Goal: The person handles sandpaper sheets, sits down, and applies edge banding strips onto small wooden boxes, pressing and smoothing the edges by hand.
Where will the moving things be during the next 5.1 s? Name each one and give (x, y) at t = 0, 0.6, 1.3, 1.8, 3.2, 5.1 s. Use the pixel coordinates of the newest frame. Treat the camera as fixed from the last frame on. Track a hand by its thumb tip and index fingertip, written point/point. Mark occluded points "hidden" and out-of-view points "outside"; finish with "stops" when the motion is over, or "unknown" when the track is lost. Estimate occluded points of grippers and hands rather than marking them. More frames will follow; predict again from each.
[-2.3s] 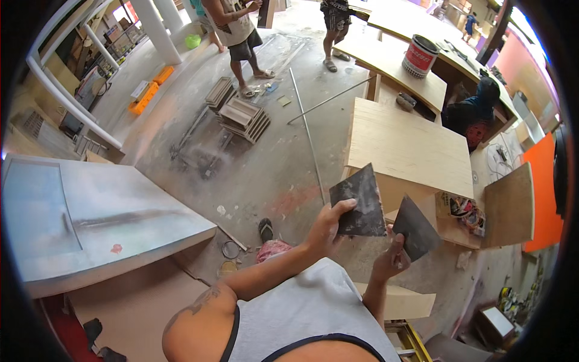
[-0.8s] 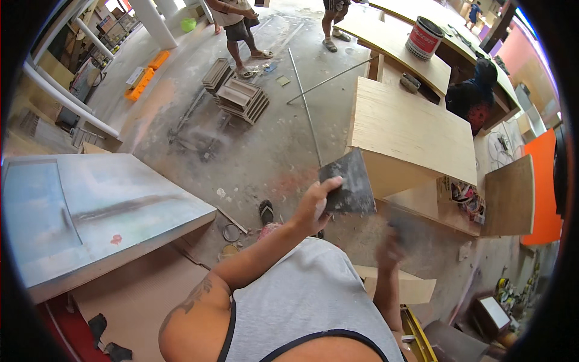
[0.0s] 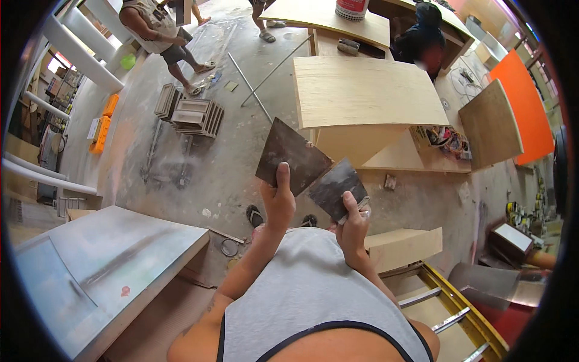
dark square sheet with white smudges: (290, 157) (315, 184) (309, 177) (319, 179) (319, 182) (340, 211)
dark gray-brown square sheet: (338, 190) (361, 165) (395, 177) (376, 186) (363, 192) hidden
left hand: (280, 164)/(289, 163) (307, 190)/(306, 186) (294, 175)/(304, 177) (304, 175)/(314, 174) (309, 175)/(321, 178) (332, 201)/(340, 197)
right hand: (346, 194)/(342, 193) (369, 167)/(361, 174) (369, 198)/(375, 187) (363, 197)/(370, 183) (346, 203)/(354, 190) (335, 198)/(333, 192)

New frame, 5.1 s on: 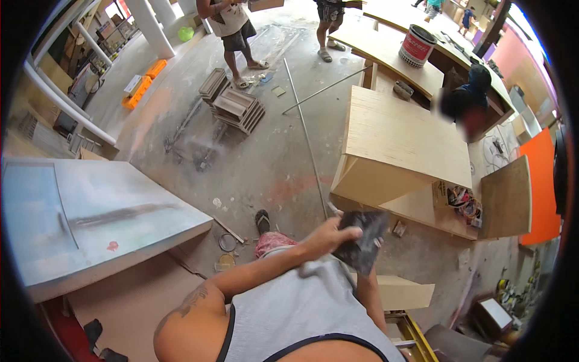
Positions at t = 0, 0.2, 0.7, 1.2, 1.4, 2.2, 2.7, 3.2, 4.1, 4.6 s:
dark square sheet with white smudges: (361, 238) (352, 223) (366, 246) (354, 215) (353, 210) (317, 183) (337, 193) (337, 201) (339, 202) (347, 222)
dark gray-brown square sheet: hidden hidden (385, 206) (388, 217) (395, 199) (367, 216) (376, 206) (358, 216) (396, 223) (399, 211)
left hand: (358, 227)/(364, 226) (348, 217)/(355, 217) (364, 240)/(368, 237) (359, 209)/(365, 212) (355, 204)/(363, 210) (315, 180)/(323, 177) (341, 199)/(341, 192) (335, 204)/(341, 194) (334, 202)/(340, 201) (341, 213)/(347, 222)
right hand: (355, 227)/(354, 220) (373, 220)/(367, 215) (392, 219)/(380, 220) (397, 220)/(391, 215) (407, 205)/(398, 201) (380, 217)/(373, 221) (389, 204)/(380, 216) (374, 226)/(379, 213) (374, 229)/(374, 225) (399, 216)/(390, 212)

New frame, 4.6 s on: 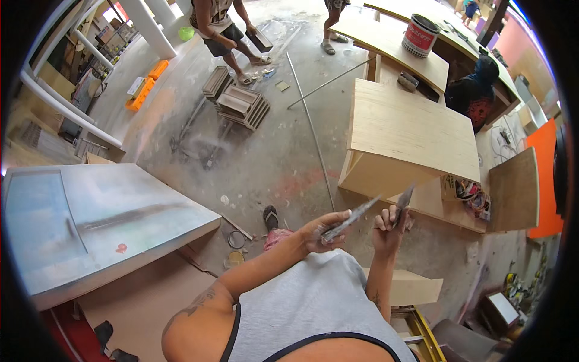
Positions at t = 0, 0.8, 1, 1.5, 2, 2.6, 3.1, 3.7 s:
dark square sheet with white smudges: (351, 218) (350, 211) (353, 194) (338, 222) (257, 240) (321, 183) (355, 160) (384, 106)
dark gray-brown square sheet: (404, 205) (471, 207) (451, 201) (402, 187) (366, 194) (331, 200) (369, 169) (392, 116)
left hand: (343, 209)/(350, 219) (344, 220)/(348, 213) (341, 194)/(347, 198) (339, 213)/(322, 211) (253, 241)/(257, 243) (314, 190)/(316, 205) (321, 191)/(329, 197) (221, 217)/(219, 219)
right hand: (403, 210)/(395, 206) (456, 214)/(450, 213) (356, 231)/(358, 230) (407, 194)/(404, 205) (377, 213)/(375, 218) (334, 207)/(330, 204) (375, 171)/(377, 168) (319, 195)/(316, 199)

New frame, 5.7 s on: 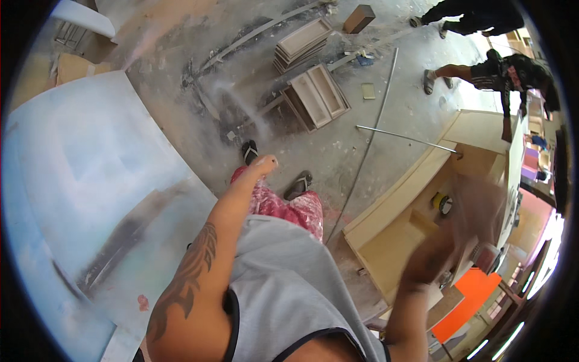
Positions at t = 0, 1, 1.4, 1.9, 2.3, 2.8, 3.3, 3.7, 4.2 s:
narrow dark wooden box with pale interior: (309, 100) (326, 97) stops
left hand: (278, 163)/(276, 163) (307, 83)/(304, 71) (306, 79)/(307, 74) (305, 80)/(306, 74) (305, 80)/(306, 74) (305, 79)/(306, 74) (306, 79)/(306, 73) (303, 73)/(305, 71) (303, 75)/(304, 74)
right hand: (463, 157)/(462, 165) (322, 109)/(331, 101) (321, 113)/(327, 102) stops

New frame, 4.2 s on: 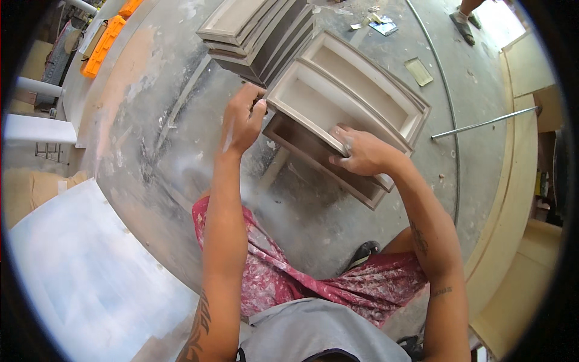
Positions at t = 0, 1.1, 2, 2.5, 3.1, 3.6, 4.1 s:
narrow dark wooden box with pale interior: (332, 118) (330, 119) (332, 119) (330, 118) (328, 115) (331, 116) (339, 133)
left hand: (260, 102)/(264, 99) (270, 105)/(266, 96) (266, 103)/(265, 95) (269, 104)/(264, 98) (264, 99)/(263, 94) (259, 90)/(264, 80) (263, 75)/(250, 58)
right hand: (333, 159)/(335, 137) (334, 158)/(335, 132) (334, 158)/(335, 132) (334, 157)/(335, 133) (330, 158)/(336, 127) (356, 173)/(361, 156) (366, 145)/(359, 138)

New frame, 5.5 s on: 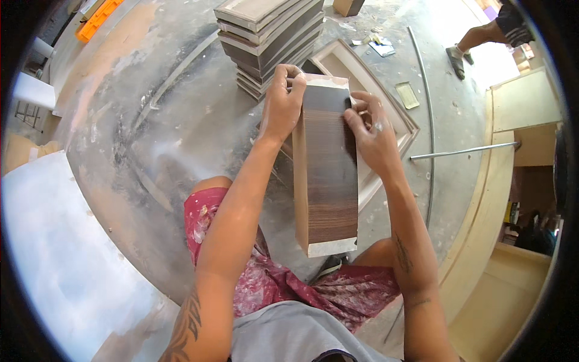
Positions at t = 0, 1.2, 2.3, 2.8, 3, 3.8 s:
narrow dark wooden box with pale interior: (327, 166) (330, 172) (333, 189) (330, 185) (329, 187) (326, 186)
left hand: (301, 75)/(299, 75) (345, 99)/(347, 78) (322, 93)/(330, 97) (324, 97)/(328, 95) stops
right hand: (350, 110)/(354, 96) (373, 181)/(370, 181) (337, 293)/(337, 286) (333, 288)/(334, 282) (332, 287)/(333, 280) (332, 282)/(334, 278)

